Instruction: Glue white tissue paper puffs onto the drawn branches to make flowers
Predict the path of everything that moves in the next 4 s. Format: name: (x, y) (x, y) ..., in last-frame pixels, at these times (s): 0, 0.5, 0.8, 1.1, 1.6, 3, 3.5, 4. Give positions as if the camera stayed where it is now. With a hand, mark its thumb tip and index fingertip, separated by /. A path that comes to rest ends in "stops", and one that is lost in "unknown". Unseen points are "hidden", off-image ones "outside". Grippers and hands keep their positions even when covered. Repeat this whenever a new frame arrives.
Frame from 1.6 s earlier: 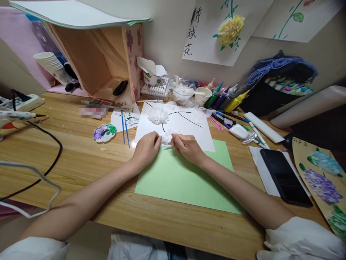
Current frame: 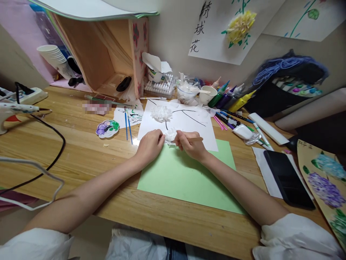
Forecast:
pointed wooden craft stick: (190, 140) (185, 132) (186, 135) (180, 132) (216, 133) (213, 134) stops
left hand: (164, 136)/(163, 140) (164, 136)/(163, 140) (164, 136)/(162, 141) (163, 136)/(162, 141) (169, 115)/(167, 120) (171, 102)/(169, 99) (174, 105)/(168, 100) (177, 107)/(172, 100)
right hand: (177, 132)/(178, 148) (175, 126)/(178, 143) (175, 129)/(179, 146) (168, 127)/(174, 143) (210, 120)/(202, 137) (213, 122)/(203, 137) stops

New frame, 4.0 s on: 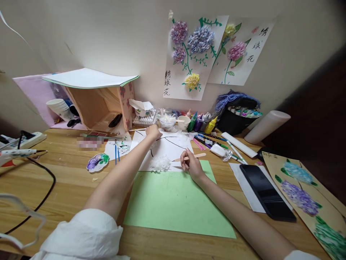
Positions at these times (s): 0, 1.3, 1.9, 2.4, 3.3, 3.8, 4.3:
pointed wooden craft stick: (190, 157) (179, 168) (178, 176) (176, 175) (175, 175) (172, 169) (172, 167)
white tissue paper piece: (162, 134) (164, 180) (160, 174) (158, 172) (158, 173) (157, 170) (157, 169)
left hand: (162, 135)/(158, 130) (162, 181)/(164, 182) (157, 171)/(158, 172) (150, 157)/(150, 165) (149, 159)/(148, 167) stops
right hand: (187, 148)/(183, 161) (167, 165)/(168, 174) (168, 172)/(168, 182) (165, 173)/(167, 180) (165, 168)/(167, 181) (161, 163)/(163, 175) (162, 160)/(163, 173)

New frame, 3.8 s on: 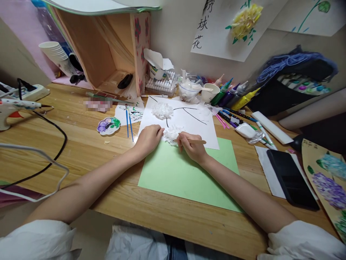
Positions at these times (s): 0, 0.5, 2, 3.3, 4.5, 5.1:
pointed wooden craft stick: (192, 142) (193, 139) (190, 139) (213, 128) (204, 141) (201, 139)
white tissue paper piece: hidden hidden hidden (162, 94) (183, 138) (180, 139)
left hand: (164, 129)/(161, 137) (163, 130)/(161, 137) (163, 130)/(160, 137) (164, 93)/(163, 94) (181, 137)/(179, 138) (159, 122)/(162, 124)
right hand: (180, 134)/(180, 147) (183, 130)/(180, 145) (181, 131)/(179, 145) (212, 117)/(203, 132) (197, 133)/(190, 145) (192, 131)/(188, 143)

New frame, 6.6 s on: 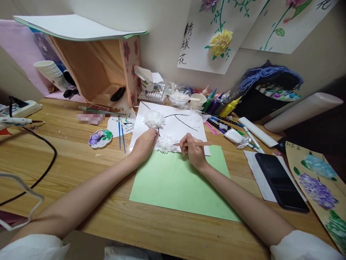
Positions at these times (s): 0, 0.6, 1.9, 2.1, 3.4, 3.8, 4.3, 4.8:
pointed wooden craft stick: (193, 144) (187, 138) (209, 149) (203, 153) (211, 149) (198, 153) (203, 160) (193, 153)
white tissue paper piece: hidden hidden (190, 139) (184, 147) (191, 148) (179, 152) (179, 152) (176, 149)
white tissue paper piece: hidden hidden (190, 139) (183, 149) (184, 167) stops
left hand: (156, 138)/(158, 136) (156, 137)/(158, 137) (167, 141)/(170, 136) (178, 151)/(181, 140) (178, 168)/(178, 167) (178, 151)/(176, 147) (174, 147)/(173, 148) (162, 135)/(163, 137)
right hand: (187, 134)/(181, 148) (179, 132)/(177, 147) (196, 146)/(198, 146) (191, 153)/(192, 153) (195, 144)/(199, 145) (184, 153)/(188, 152) (198, 151)/(185, 161) (186, 145)/(180, 156)

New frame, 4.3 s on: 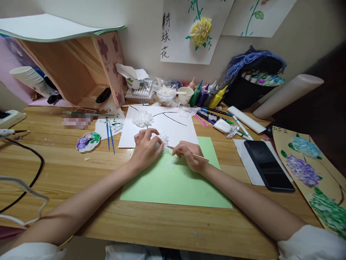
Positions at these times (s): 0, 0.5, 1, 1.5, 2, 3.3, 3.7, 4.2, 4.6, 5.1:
pointed wooden craft stick: (189, 153) (180, 147) (178, 134) (175, 132) (197, 137) (176, 148) (160, 132) (166, 134) (164, 136) (164, 124)
white tissue paper piece: (166, 148) (163, 146) (163, 141) hidden hidden hidden hidden hidden hidden hidden
white tissue paper piece: (172, 162) (172, 162) (172, 162) (172, 162) (172, 164) (159, 147) (152, 144) hidden hidden hidden
left hand: (162, 143)/(161, 145) (149, 133)/(150, 134) (145, 134)/(149, 136) (146, 133)/(149, 137) (170, 162)/(166, 159) (146, 135)/(147, 137) stops
right hand: (183, 146)/(173, 156) (172, 141)/(168, 152) (168, 128)/(168, 144) (163, 127)/(166, 143) (195, 125)/(186, 142) (165, 142)/(165, 154) (148, 129)/(159, 144) (154, 131)/(162, 146) (151, 133)/(161, 147) (154, 117)/(162, 134)

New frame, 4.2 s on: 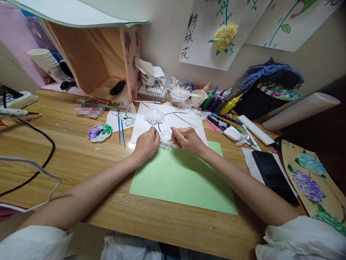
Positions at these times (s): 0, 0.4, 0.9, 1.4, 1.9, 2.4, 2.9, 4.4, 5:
pointed wooden craft stick: (182, 134) (179, 135) (182, 123) (198, 122) (207, 120) (221, 121) (193, 147) (185, 128) (193, 145)
white tissue paper piece: hidden hidden hidden (194, 113) (195, 114) (199, 115) (175, 146) (173, 140) (175, 143)
thin white tissue paper wad: hidden hidden hidden (191, 113) (190, 116) (187, 121) stops
left hand: (158, 133)/(158, 135) (158, 133)/(157, 135) (158, 133)/(157, 135) (156, 132)/(157, 136) (156, 132)/(156, 137) (156, 132)/(156, 136) (171, 148)/(168, 150) (155, 131)/(155, 134) (155, 131)/(156, 134)
right hand: (171, 129)/(175, 144) (167, 130)/(173, 145) (173, 115)/(177, 133) (196, 119)/(195, 118) (199, 118)/(200, 118) (206, 117)/(212, 116) (181, 147)/(185, 144) (174, 123)/(176, 139) (182, 136)/(182, 153)

